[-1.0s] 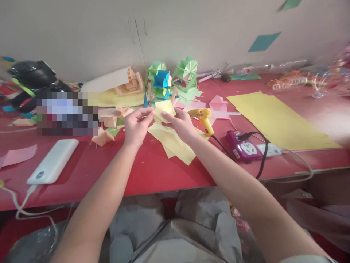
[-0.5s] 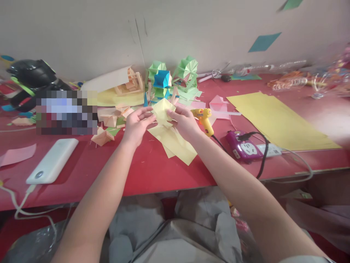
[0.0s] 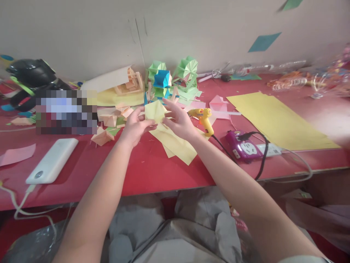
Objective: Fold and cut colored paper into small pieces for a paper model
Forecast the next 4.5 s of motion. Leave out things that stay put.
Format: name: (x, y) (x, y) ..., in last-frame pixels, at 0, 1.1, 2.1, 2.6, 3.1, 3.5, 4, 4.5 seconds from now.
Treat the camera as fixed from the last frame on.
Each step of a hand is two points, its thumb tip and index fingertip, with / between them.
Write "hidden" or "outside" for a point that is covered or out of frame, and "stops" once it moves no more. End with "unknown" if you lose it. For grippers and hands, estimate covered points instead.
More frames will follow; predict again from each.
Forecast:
small pale yellow paper square: (155, 113) (159, 115) (161, 118) (158, 119) (155, 117) (158, 119) stops
left hand: (158, 121)/(153, 109) (159, 114)/(153, 110) (160, 115)/(159, 116) (153, 108)/(153, 114) (148, 105)/(148, 111) (154, 111)/(155, 113) (163, 122)/(160, 125) (157, 114)/(152, 114)
right hand: (161, 119)/(159, 99) (156, 117)/(157, 115) (159, 115)/(159, 117) (167, 122)/(157, 125) (167, 114)/(159, 116) (163, 116)/(163, 109) (159, 122)/(157, 115) (157, 113)/(168, 116)

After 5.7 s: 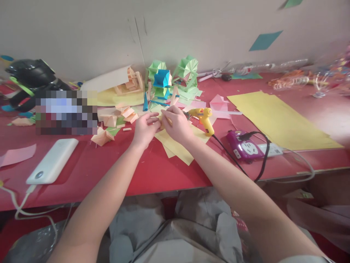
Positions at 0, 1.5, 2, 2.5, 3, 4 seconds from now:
left hand: (163, 122)/(159, 114) (161, 114)/(159, 115) (161, 114)/(158, 113) (162, 116)/(159, 113) (163, 116)/(160, 114) (154, 110)/(153, 111)
right hand: (164, 117)/(158, 116) (162, 116)/(157, 118) (161, 116)/(156, 117) (162, 116)/(159, 120) (161, 116)/(159, 119) (157, 122)/(150, 121)

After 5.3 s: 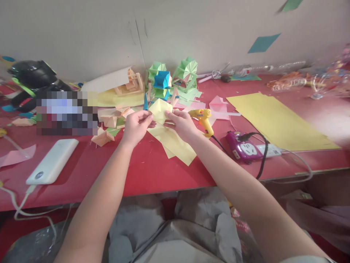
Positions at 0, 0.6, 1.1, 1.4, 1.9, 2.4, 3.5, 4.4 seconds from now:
small pale yellow paper square: (160, 112) (156, 128) (155, 129) (157, 131) (157, 124) (157, 118) (156, 121) (156, 122)
left hand: (156, 116)/(153, 116) (160, 119)/(156, 121) (159, 119)/(153, 122) (162, 121)/(157, 124) (162, 120)/(157, 120) (162, 121)/(157, 119) (159, 118)/(155, 119) (156, 117)/(153, 118)
right hand: (164, 109)/(165, 116) (155, 123)/(167, 131) (156, 122)/(162, 130) (157, 121)/(165, 129) (158, 121)/(162, 122) unknown

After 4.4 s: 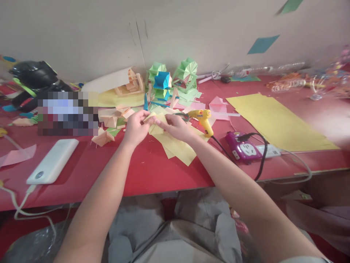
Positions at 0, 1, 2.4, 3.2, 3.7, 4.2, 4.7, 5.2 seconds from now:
left hand: (156, 117)/(152, 118) (155, 115)/(151, 116) (163, 123)/(156, 119) (163, 121)/(160, 119) (163, 119)/(159, 122) (159, 117)/(157, 120) (160, 120)/(158, 116) (157, 118)/(157, 115)
right hand: (154, 121)/(168, 127) (160, 115)/(164, 121) (157, 120)/(161, 119) (158, 118)/(166, 123) (159, 114)/(166, 123) (158, 116)/(161, 123) (160, 118)/(155, 119) (164, 116)/(155, 119)

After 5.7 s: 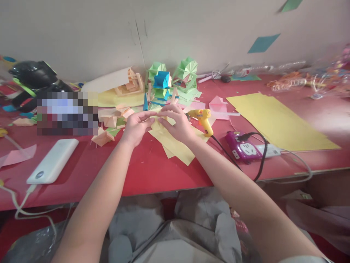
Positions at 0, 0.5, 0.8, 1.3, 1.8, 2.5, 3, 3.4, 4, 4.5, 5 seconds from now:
small pale yellow paper square: (157, 121) (157, 115) (158, 117) (158, 117) (156, 119) (157, 116) (158, 129) (159, 132) (160, 130) (159, 132) (160, 128)
left hand: (157, 118)/(157, 113) (161, 119)/(153, 105) (161, 120)/(154, 108) (162, 121)/(159, 118) (159, 119)/(156, 123) (160, 118)/(154, 107) (156, 130)/(158, 131) (158, 131)/(159, 135) (159, 130)/(158, 130) (159, 133)/(158, 135) (158, 130)/(161, 130)
right hand: (159, 119)/(155, 117) (159, 118)/(163, 117) (158, 118)/(164, 120) (159, 120)/(165, 121) (156, 121)/(160, 122) (159, 118)/(163, 114) (164, 130)/(163, 132) (162, 130)/(163, 134) (165, 130)/(162, 131) (165, 132)/(161, 136) (166, 125)/(159, 128)

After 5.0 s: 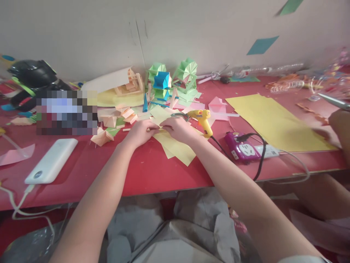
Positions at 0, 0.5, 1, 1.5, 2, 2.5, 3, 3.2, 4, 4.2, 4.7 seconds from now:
small pale yellow paper square: (160, 129) (161, 126) (159, 127) (159, 116) (160, 118) (160, 126) (163, 134) (162, 133) (160, 131) (160, 132) (163, 124)
left hand: (158, 130)/(161, 131) (158, 124)/(161, 128) (155, 125)/(158, 129) (152, 119)/(156, 119) (156, 122)/(159, 113) (158, 119)/(154, 123) (160, 127)/(157, 130) (161, 126)/(157, 130) (158, 123)/(154, 131) (159, 126)/(155, 133) (158, 121)/(157, 121)
right hand: (165, 126)/(158, 128) (163, 124)/(159, 125) (161, 126)/(157, 128) (160, 117)/(161, 115) (164, 121)/(170, 126) (162, 121)/(161, 126) (157, 126)/(160, 129) (157, 125)/(161, 129) (156, 122)/(162, 128) (158, 122)/(161, 129) (163, 116)/(163, 123)

